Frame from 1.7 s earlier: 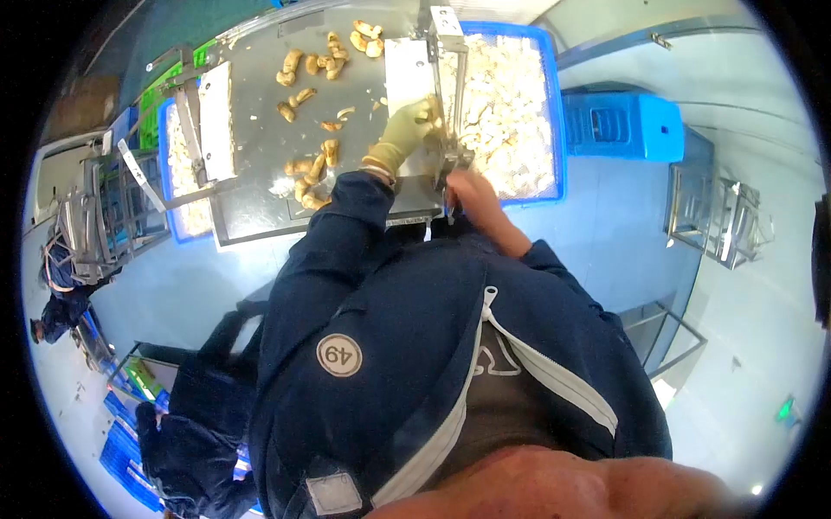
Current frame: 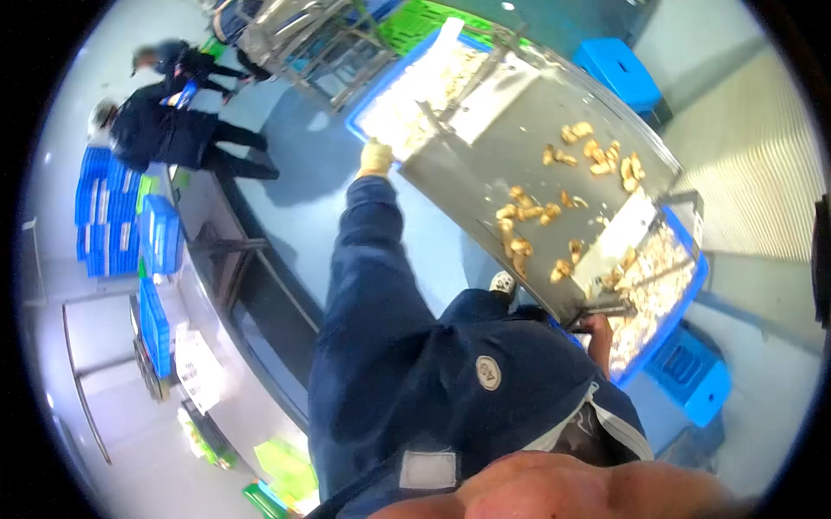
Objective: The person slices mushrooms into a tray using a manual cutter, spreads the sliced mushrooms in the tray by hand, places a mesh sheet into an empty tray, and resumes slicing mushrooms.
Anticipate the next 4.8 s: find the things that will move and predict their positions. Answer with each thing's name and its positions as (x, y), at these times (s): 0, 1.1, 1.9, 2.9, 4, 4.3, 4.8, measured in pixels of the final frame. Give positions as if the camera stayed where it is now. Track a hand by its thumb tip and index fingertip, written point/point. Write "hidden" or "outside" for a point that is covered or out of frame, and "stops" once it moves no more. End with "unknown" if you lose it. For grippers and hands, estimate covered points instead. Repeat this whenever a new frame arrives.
tan mushroom: (521, 245) (521, 245) (521, 245) (521, 245) (575, 223) (589, 217) (621, 256)
left hand: (388, 152)/(389, 149) (393, 161)/(392, 160) (618, 271)/(631, 259) (620, 274)/(634, 262) (585, 223)/(584, 207) (601, 226)/(601, 218) (626, 260)/(629, 252)

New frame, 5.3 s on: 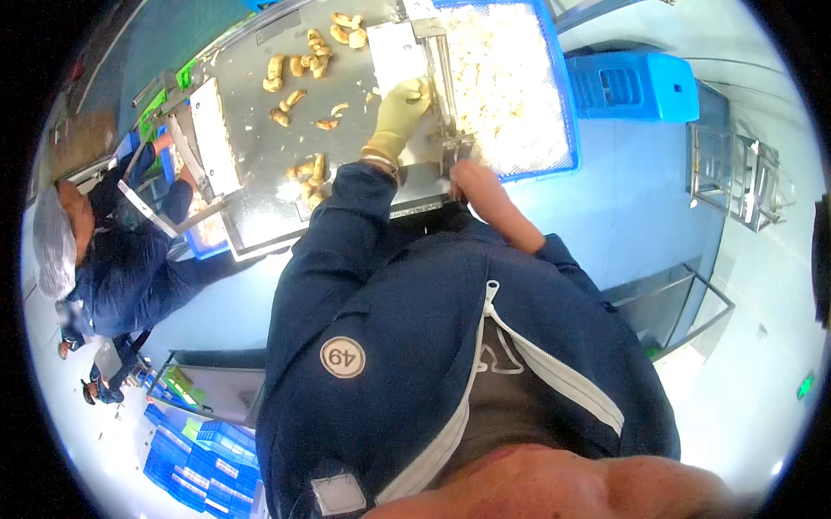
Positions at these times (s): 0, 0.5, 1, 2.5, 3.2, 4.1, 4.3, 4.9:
tan mushroom: (295, 97) (295, 97) (295, 97) (300, 97) (424, 89) (423, 89) (425, 88) (431, 90)
left hand: (426, 100)/(423, 87) (432, 95)/(428, 89) (428, 100)/(427, 87) (302, 96)/(297, 93) (421, 98)/(418, 87) (425, 96)/(423, 84) (427, 97)/(423, 81) (435, 94)/(429, 79)

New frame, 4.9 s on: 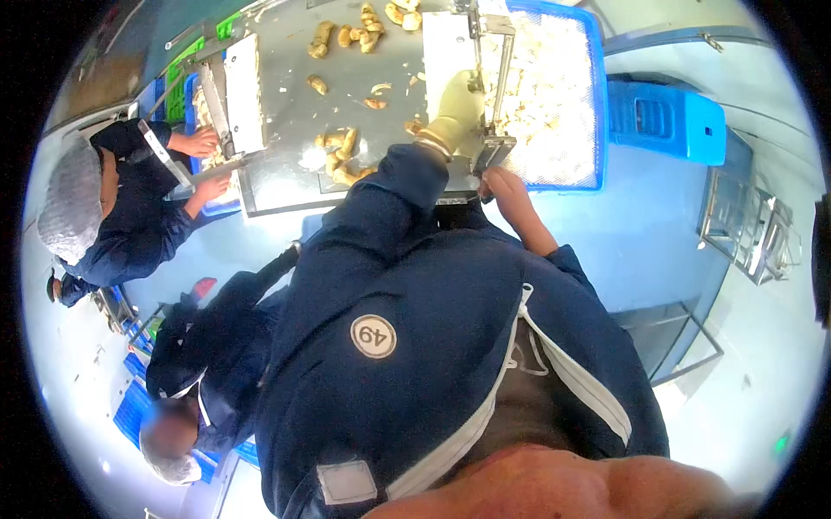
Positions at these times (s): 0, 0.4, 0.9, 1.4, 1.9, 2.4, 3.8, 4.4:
tan mushroom: (348, 143) (352, 137) (448, 100) (470, 91) (474, 90) (473, 91) hidden hidden
tan mushroom: (317, 84) (317, 84) (317, 84) (317, 84) (317, 84) (317, 84) (478, 75) (468, 86)
left hand: (481, 90)/(478, 74) (361, 135)/(353, 132) (452, 93)/(440, 87) (470, 95)/(471, 89) (472, 95)/(469, 77) (470, 93)/(467, 76) (473, 78)/(476, 77) (464, 79)/(460, 67)

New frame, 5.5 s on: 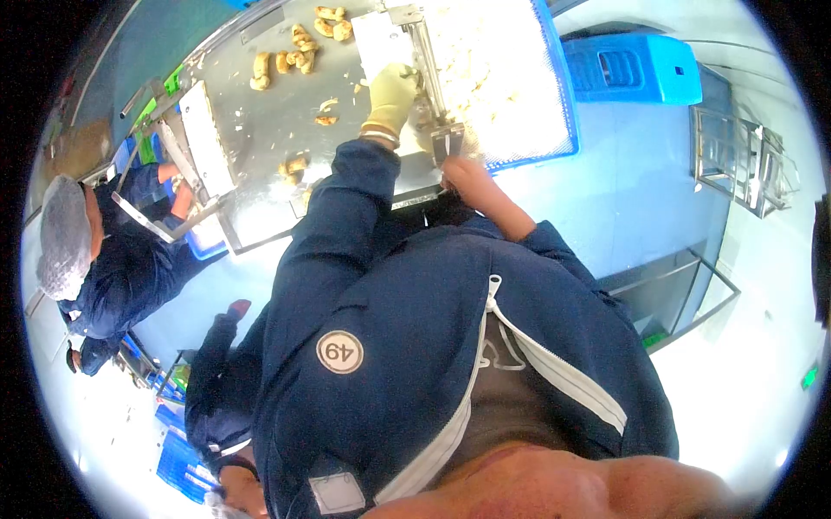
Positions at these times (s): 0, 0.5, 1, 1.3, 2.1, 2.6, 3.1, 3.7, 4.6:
tan mushroom: (295, 58) (295, 58) (301, 59) (314, 83) (415, 82) (417, 84) (421, 84) (418, 82) hidden
tan mushroom: (306, 62) (306, 62) (306, 62) (306, 62) (306, 62) (306, 62) (306, 62) (306, 62) (343, 64)
left hand: (411, 75)/(410, 74) (428, 73)/(424, 76) (310, 55)/(305, 46) (326, 85)/(315, 85) (413, 88)/(409, 76) (416, 88)/(416, 77) (417, 90)/(417, 75) (421, 87)/(416, 77) (352, 60)/(352, 56)

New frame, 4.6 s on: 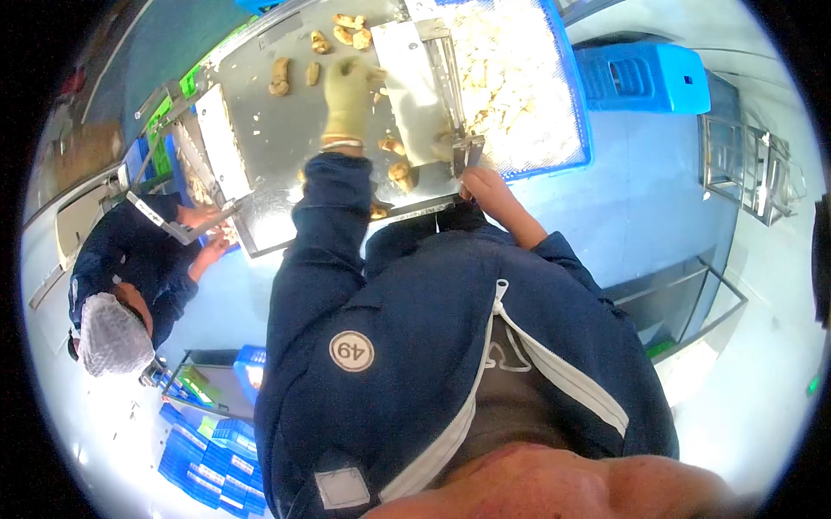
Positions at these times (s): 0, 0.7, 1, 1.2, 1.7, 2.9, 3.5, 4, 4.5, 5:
tan mushroom: (369, 74) (434, 93) (435, 95) (436, 95) (437, 95) (438, 89) hidden hidden hidden hidden
tan mushroom: (312, 74) (312, 74) (312, 74) (312, 74) (312, 74) (312, 74) (350, 76) (432, 86) stops
left hand: (373, 69)/(374, 65) (438, 100)/(436, 89) (439, 102)/(437, 90) (439, 101)/(437, 89) (438, 98)/(433, 84) (444, 92)/(443, 78) (365, 75)/(356, 73) (431, 84)/(427, 77) (431, 85)/(431, 83) (432, 85)/(434, 87)

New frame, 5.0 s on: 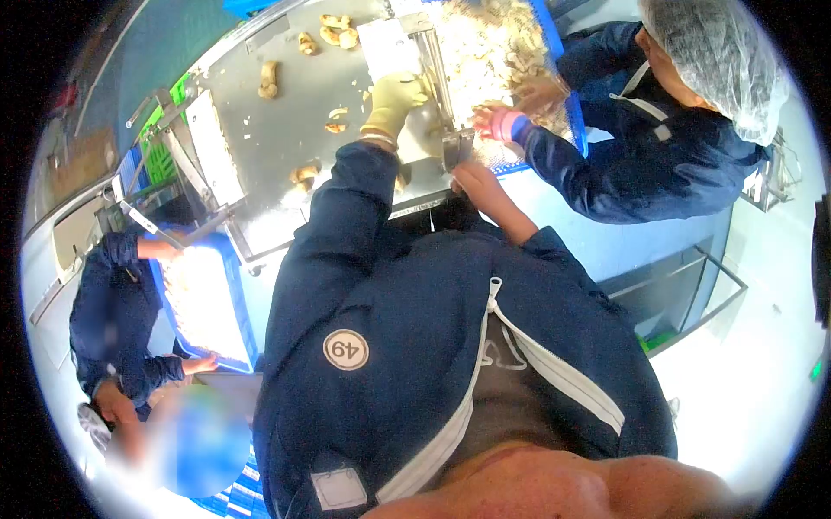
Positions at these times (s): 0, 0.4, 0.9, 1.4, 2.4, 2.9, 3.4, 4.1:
tan mushroom: (341, 38) (341, 38) (341, 38) (339, 34) (425, 84) stops
left hand: (420, 81)/(422, 83) (415, 85)/(417, 85) (429, 81)/(429, 80) (356, 37)/(354, 34) (429, 94)/(430, 78) (430, 98)/(433, 74) (429, 95)/(427, 70) (426, 94)/(423, 65)

